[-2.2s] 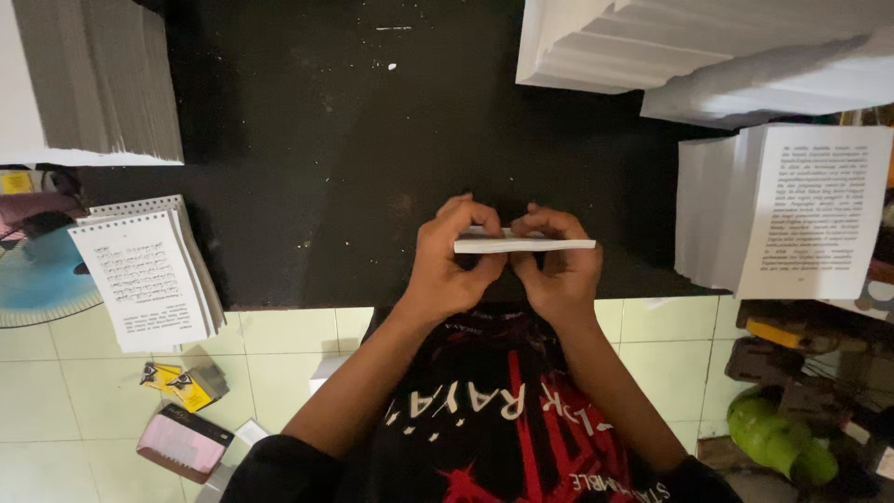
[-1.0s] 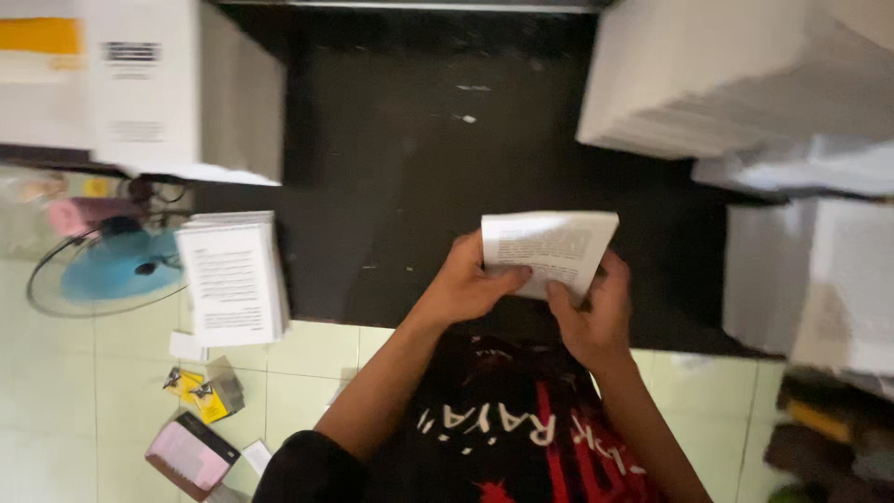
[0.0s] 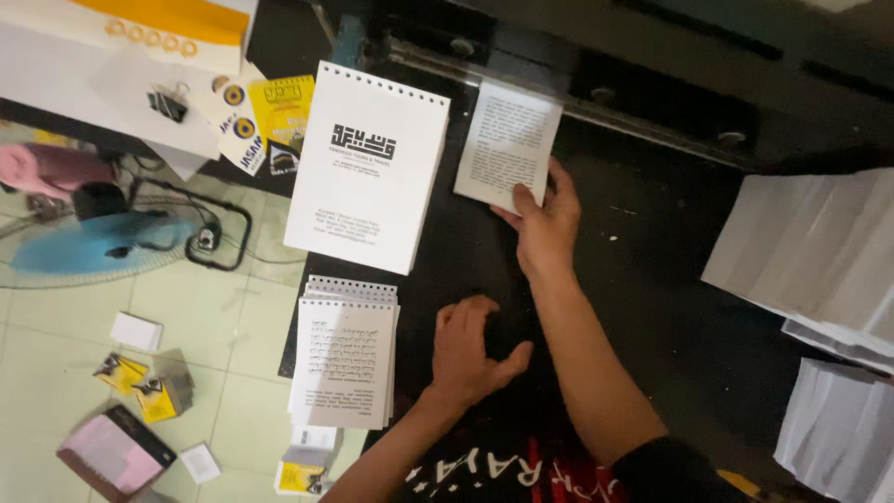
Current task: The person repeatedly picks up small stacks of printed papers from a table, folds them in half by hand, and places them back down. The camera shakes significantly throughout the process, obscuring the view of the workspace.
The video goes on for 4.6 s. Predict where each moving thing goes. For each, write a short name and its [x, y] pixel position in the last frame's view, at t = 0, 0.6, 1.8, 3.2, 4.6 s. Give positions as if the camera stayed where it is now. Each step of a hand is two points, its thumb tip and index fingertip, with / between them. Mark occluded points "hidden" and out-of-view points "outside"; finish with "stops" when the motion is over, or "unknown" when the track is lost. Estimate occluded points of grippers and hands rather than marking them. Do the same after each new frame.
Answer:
small bundle of printed text pages: [508, 147] [507, 143] [737, 383] [889, 463] [670, 355]
left hand: [531, 350]/[500, 318] [525, 345]/[499, 311] [755, 474]/[714, 395] outside/[880, 478] [627, 357]/[634, 356]
right hand: [521, 195]/[549, 170] [518, 190]/[551, 164] outside/[761, 459] outside [661, 365]/[673, 356]

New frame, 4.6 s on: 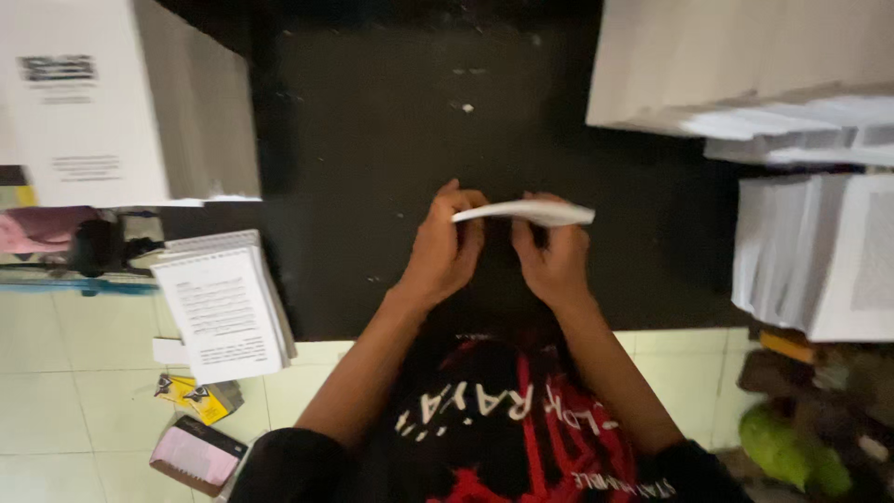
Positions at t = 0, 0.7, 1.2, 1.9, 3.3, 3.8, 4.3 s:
small bundle of printed text pages: [524, 212] [261, 86] [175, 2] outside [190, 405] outside [158, 296]
left hand: [480, 228]/[475, 223] [361, 245]/[324, 222] [368, 238]/[334, 212] [360, 229]/[332, 206] [293, 375]/[284, 302] [163, 497]/[133, 439] [259, 304]/[200, 295]
right hand: [523, 227]/[534, 213] [365, 130]/[389, 87] [326, 66]/[352, 32] [319, 65]/[347, 25] [367, 347]/[374, 276] [314, 365]/[311, 321] [396, 307]/[397, 295]

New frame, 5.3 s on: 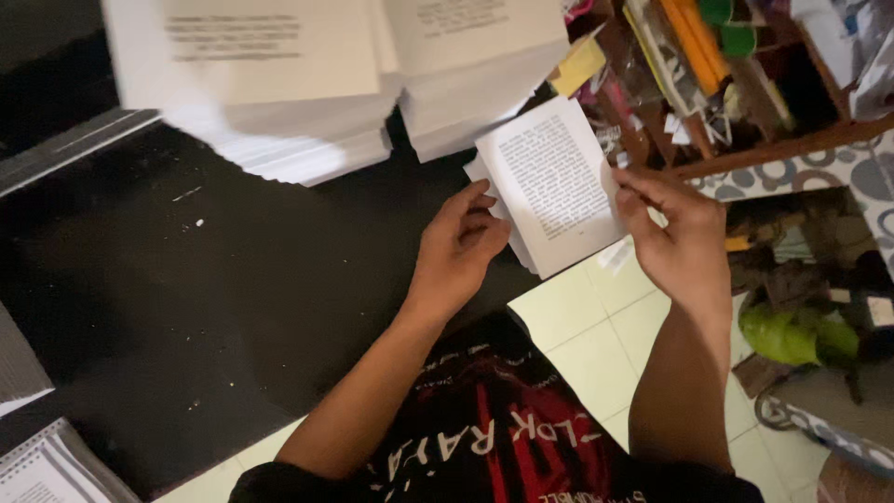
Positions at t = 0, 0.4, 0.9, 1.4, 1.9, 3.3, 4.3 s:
small bundle of text pages with blank back: [553, 184] [528, 181] [473, 308] [456, 311] [461, 317] [54, 177] [49, 134]
left hand: [503, 233]/[489, 193] [506, 214]/[499, 189] [448, 359]/[443, 330] [422, 350]/[412, 331] [423, 339]/[406, 341] [179, 360]/[136, 343] [126, 369]/[135, 335]
right hand: [629, 202]/[622, 182] [618, 192]/[601, 179] [601, 437]/[678, 376] [456, 326]/[468, 309] [449, 323]/[462, 323] [73, 238]/[92, 181] [44, 193]/[64, 137]

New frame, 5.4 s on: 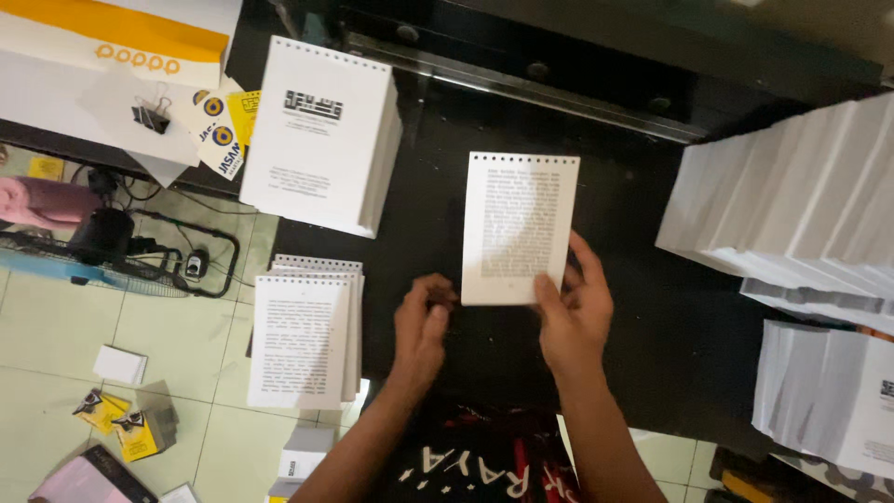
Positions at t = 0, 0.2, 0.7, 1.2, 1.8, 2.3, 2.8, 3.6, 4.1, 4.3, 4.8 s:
small bundle of text pages with blank back: [518, 229] [521, 270] [451, 339] [282, 336] [283, 323] stops
small bundle of pages with logo cover: [877, 408] [877, 408] [877, 408] [877, 408] [877, 408] [877, 408] [879, 403] [813, 387] [695, 383] [697, 371] [601, 305]
left hand: [440, 312]/[452, 295] [458, 316]/[488, 288] [425, 430]/[452, 346] [343, 390]/[266, 387] [483, 396]/[439, 353] [827, 423]/[831, 380] outside/[869, 377] [839, 432]/[836, 390] [719, 398]/[728, 376] [713, 384]/[709, 369] [607, 347]/[605, 323]
right hand: [540, 287]/[575, 244] [557, 331]/[585, 283] [506, 399]/[503, 342] [485, 341]/[482, 327] [593, 436]/[572, 414] outside outside outside [699, 391]/[717, 369] [691, 378]/[709, 364] [632, 373]/[666, 330]

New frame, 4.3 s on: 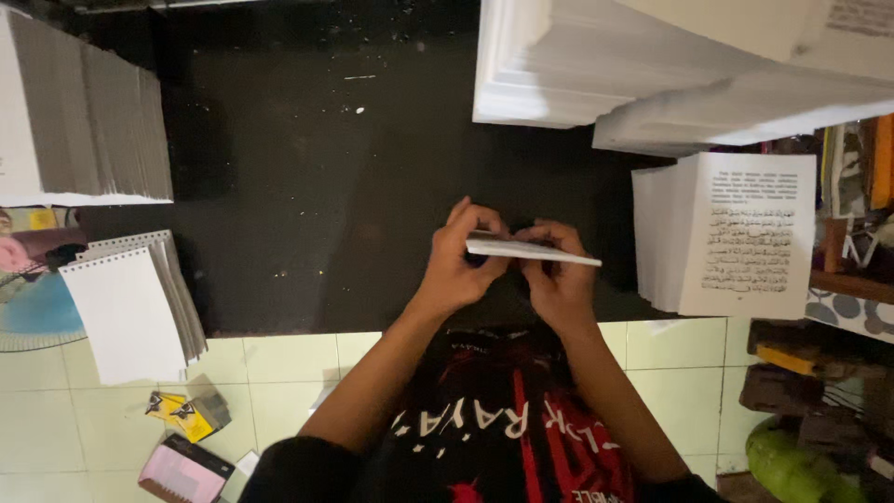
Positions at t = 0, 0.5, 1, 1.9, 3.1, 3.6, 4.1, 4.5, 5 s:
small bundle of pages with logo cover: [532, 250] [394, 207] [211, 89] [184, 38] [207, 234] [84, 305] [98, 297] stops
small bundle of pages with Arabic text: [747, 235] [747, 235] [747, 235] [747, 235] [747, 235] [747, 235] [747, 235] [747, 235] [715, 231]
left hand: [514, 261]/[499, 246] [391, 250]/[390, 225] [265, 263]/[232, 246] [255, 248]/[243, 232] [103, 298]/[151, 221] [108, 344]/[40, 336] [237, 326]/[183, 300] [596, 251]/[609, 195] [688, 228]/[684, 189]
right hand: [527, 260]/[538, 239] [429, 270]/[458, 215] [238, 134]/[264, 90] [188, 72]/[218, 30] [232, 276]/[256, 204] [250, 296]/[239, 271] [392, 353]/[357, 331] [831, 275]/[834, 261] [815, 249]/[839, 226]

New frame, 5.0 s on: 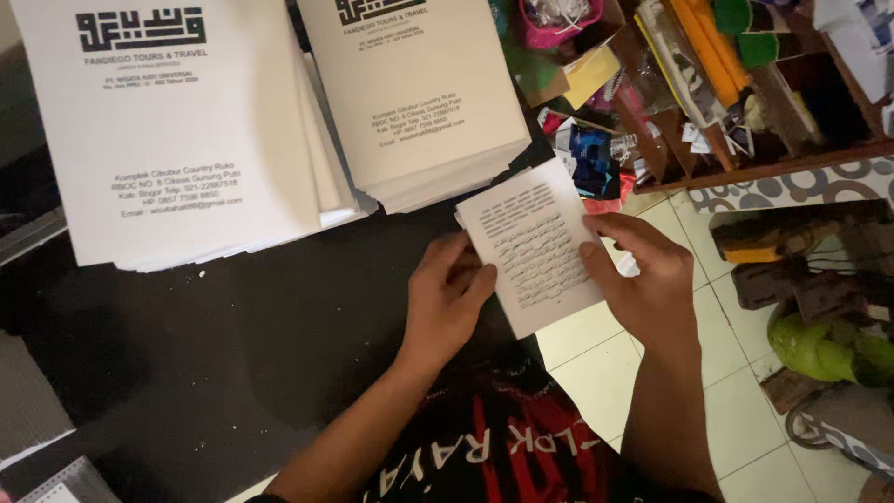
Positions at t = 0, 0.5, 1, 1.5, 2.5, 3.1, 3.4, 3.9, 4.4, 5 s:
small bundle of pages with Arabic text: [535, 249] [499, 266] [356, 328] [374, 341] [187, 373] [12, 312] outside outside [4, 305] [70, 411]
left hand: [489, 274]/[478, 239] [466, 294]/[465, 273] [336, 361]/[319, 345] [337, 359]/[326, 346] [206, 421]/[188, 398] [153, 458]/[111, 453] [135, 459]/[108, 448] [132, 462]/[104, 452] [129, 467]/[104, 457] outside/[90, 488]
right hand: [587, 250]/[589, 228] [577, 264]/[581, 241] [378, 345]/[374, 303] [374, 336]/[380, 331] [235, 408]/[234, 352] [56, 341]/[65, 299] [24, 328]/[40, 286] [21, 329]/[41, 286] [38, 332]/[51, 286] [114, 457]/[115, 392]

